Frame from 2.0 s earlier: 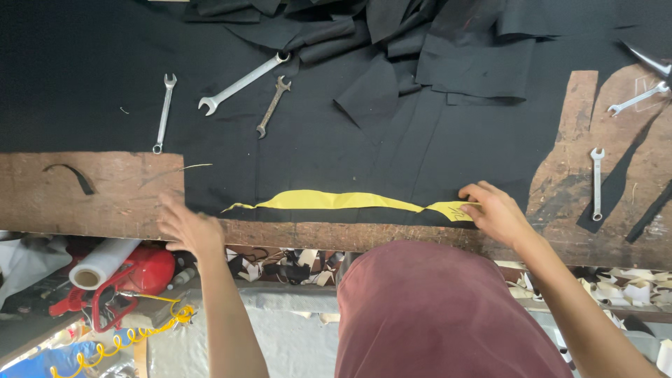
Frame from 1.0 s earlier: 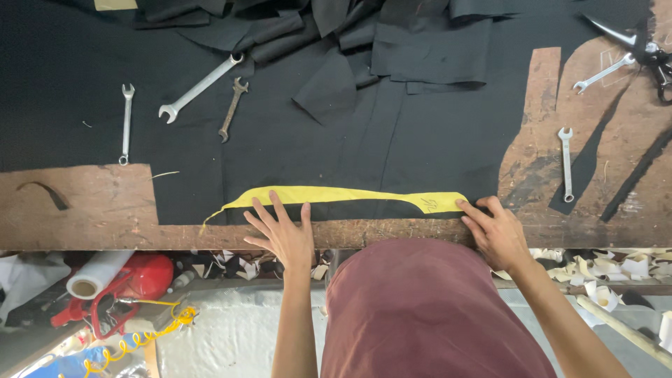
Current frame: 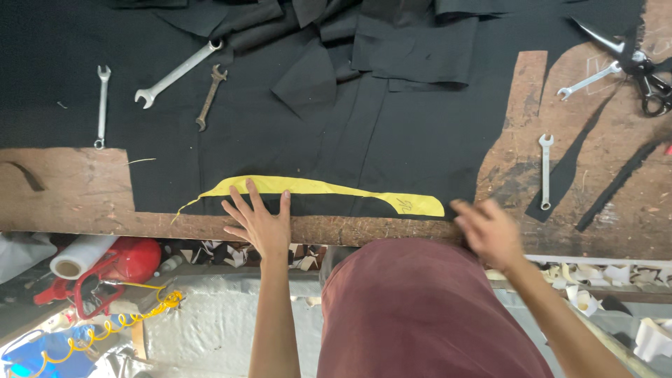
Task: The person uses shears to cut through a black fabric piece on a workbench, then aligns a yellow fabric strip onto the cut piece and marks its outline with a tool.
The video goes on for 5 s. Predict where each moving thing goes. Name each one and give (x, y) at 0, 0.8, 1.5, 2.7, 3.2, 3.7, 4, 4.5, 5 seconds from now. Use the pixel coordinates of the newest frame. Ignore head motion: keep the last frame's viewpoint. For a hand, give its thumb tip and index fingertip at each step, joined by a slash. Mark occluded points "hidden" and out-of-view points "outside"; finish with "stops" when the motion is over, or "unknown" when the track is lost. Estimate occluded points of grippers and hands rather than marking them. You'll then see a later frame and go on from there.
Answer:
long yellow fabric strip: (315, 187) (313, 184) (317, 185) (288, 179) (270, 185) (314, 181) (322, 182) (335, 179) (338, 178)
silver combination wrench: (546, 172) (456, 177) (409, 199) (285, 186) (270, 181) (285, 179) stops
left hand: (287, 194)/(249, 182) (289, 192)/(249, 179) (285, 191)/(248, 182) (300, 188)/(252, 185) (296, 188)/(252, 186) (298, 185)/(254, 186) (310, 192)/(280, 185) (412, 215)/(408, 192) (294, 197)/(275, 183)
right hand: (466, 218)/(464, 204) (472, 195)/(471, 185) (425, 194)/(419, 187) (301, 183)/(298, 181) (278, 176)/(277, 172) (395, 194)/(392, 187) (428, 198)/(426, 191) (447, 200)/(439, 188) (465, 199)/(451, 185)

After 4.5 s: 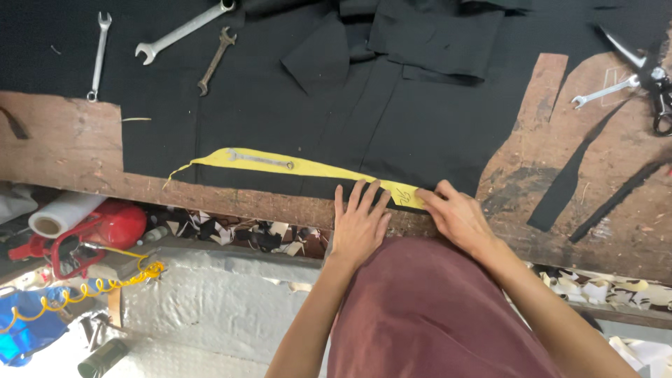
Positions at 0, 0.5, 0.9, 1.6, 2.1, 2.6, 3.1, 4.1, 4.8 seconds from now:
long yellow fabric strip: (313, 169) (317, 168) (308, 171) (302, 162) (310, 162) (298, 169) (291, 169) (277, 168) (276, 164)
left hand: (388, 215)/(387, 191) (268, 182)/(250, 165) (219, 182)/(203, 168) (191, 177)/(176, 161) (185, 172)/(173, 157) (205, 176)/(194, 165) (212, 168)/(209, 165) (175, 174)/(159, 159) (174, 176)/(152, 162)
right hand: (425, 205)/(418, 191) (442, 206)/(431, 190) (442, 207)/(430, 191) (442, 198)/(434, 180) (449, 200)/(440, 182) (364, 177)/(358, 156) (318, 171)/(306, 160) (277, 156)/(258, 141) (212, 167)/(206, 153)

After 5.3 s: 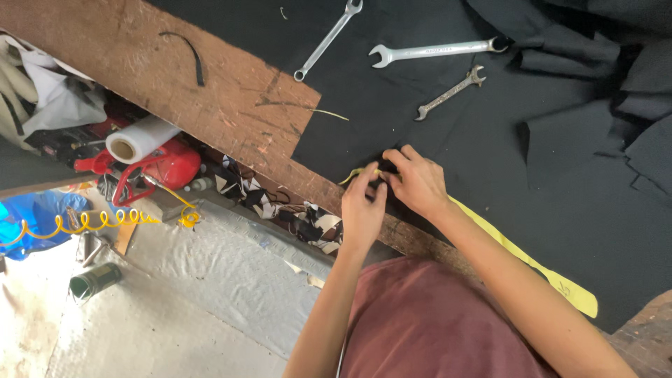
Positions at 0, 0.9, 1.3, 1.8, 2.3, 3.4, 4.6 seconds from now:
long yellow fabric strip: (466, 211) (467, 215) (466, 213) (469, 215) (477, 226) (465, 225) (452, 211)
left hand: (384, 186)/(375, 163) (365, 166)/(349, 137) (349, 156)/(333, 130) (339, 151)/(322, 131) (345, 152)/(329, 130) (346, 152)/(329, 130) (339, 151)/(324, 130)
right hand: (387, 174)/(387, 156) (382, 175)/(388, 158) (381, 174)/(386, 156) (382, 174)/(386, 156) (526, 216)/(537, 204) (610, 334)/(619, 341) (607, 308)/(632, 330)

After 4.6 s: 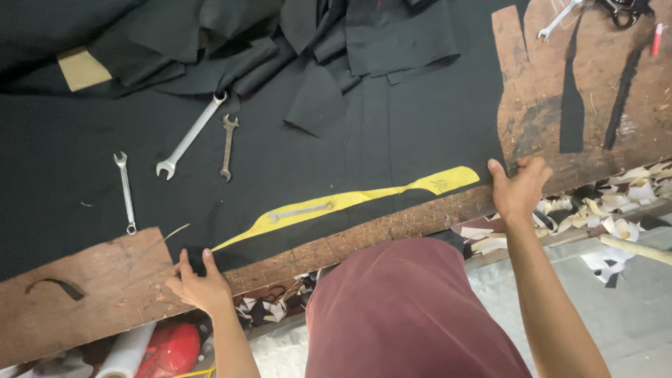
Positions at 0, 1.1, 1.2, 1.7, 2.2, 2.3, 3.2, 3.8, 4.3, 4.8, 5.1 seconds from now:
long yellow fabric strip: (346, 200) (342, 173) stops
small shiny silver wrench: (560, 18) (560, 18) (560, 18) (581, 30) (579, 24) (570, 31) (467, 153) (448, 155) stops
tapered black fabric scrap: (572, 108) (572, 108) (572, 108) (572, 108) (572, 108) (572, 108) (572, 108) (572, 108) (536, 95) stops
left hand: (208, 253)/(185, 252) (353, 230)/(343, 214) (380, 224)/(369, 203) (437, 193)/(423, 172) (447, 181)/(432, 166) (447, 181)/(432, 166) (453, 186)/(444, 164) stops
right hand: (492, 165)/(525, 162) (510, 146)/(514, 139) (514, 120)/(518, 110) (557, 45)/(565, 38) (572, 44)/(588, 21) (571, 46)/(585, 25) (469, 154)/(459, 149) (476, 150)/(467, 146) (498, 143)/(490, 129) (491, 131)/(483, 122) (469, 164)/(460, 157)

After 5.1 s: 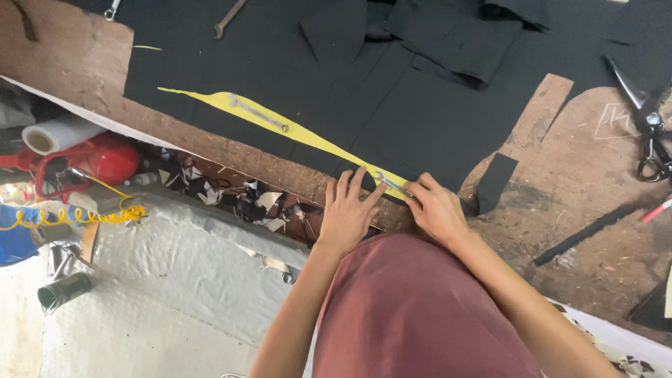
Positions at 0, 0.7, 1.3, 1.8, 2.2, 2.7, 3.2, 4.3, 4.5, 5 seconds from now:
long yellow fabric strip: (300, 133) (300, 133) (300, 133) (300, 133) (313, 151) (315, 144) (307, 135) (352, 149) (364, 151) (390, 124)
left hand: (377, 211)/(384, 186) (376, 214)/(379, 185) (334, 196)/(332, 177) (281, 174)/(272, 152) (231, 143)/(214, 121) (213, 135)/(197, 112) (206, 132)/(193, 109) (215, 133)/(200, 107) (218, 132)/(207, 108) (194, 126)/(183, 102)
right hand: (407, 202)/(405, 191) (421, 190)/(424, 180) (419, 189)/(423, 181) (417, 181)/(422, 179) (329, 148)/(332, 138) (299, 136)/(300, 126) (292, 136)/(291, 125) (359, 198)/(363, 185) (358, 189)/(362, 174) (306, 141)/(302, 123)

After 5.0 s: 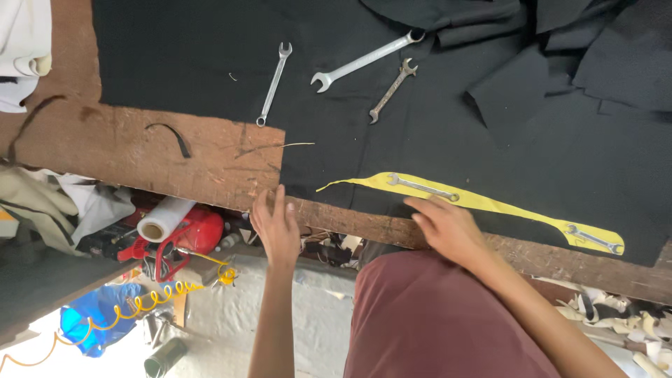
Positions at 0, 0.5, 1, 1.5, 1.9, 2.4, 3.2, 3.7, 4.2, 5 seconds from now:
long yellow fabric strip: (470, 201) (470, 201) (470, 201) (467, 175) (462, 167) (461, 166) (448, 163) (444, 152) (447, 170) (482, 168)
left hand: (293, 206)/(282, 186) (277, 135)/(282, 112) (269, 132)/(288, 117) (268, 143)/(288, 132) (277, 159)/(300, 141) (277, 160)/(300, 142) (273, 163)/(298, 142) (280, 163)/(303, 139) (283, 170)/(303, 148) (484, 214)/(497, 202)
right hand: (416, 216)/(409, 198) (357, 193)/(364, 155) (325, 172)/(342, 155) (308, 170)/(330, 151) (300, 169)/(321, 145) (292, 168)/(314, 142) (288, 170)/(310, 142) (285, 169)/(307, 138) (313, 188)/(339, 166) (606, 193)/(606, 188)

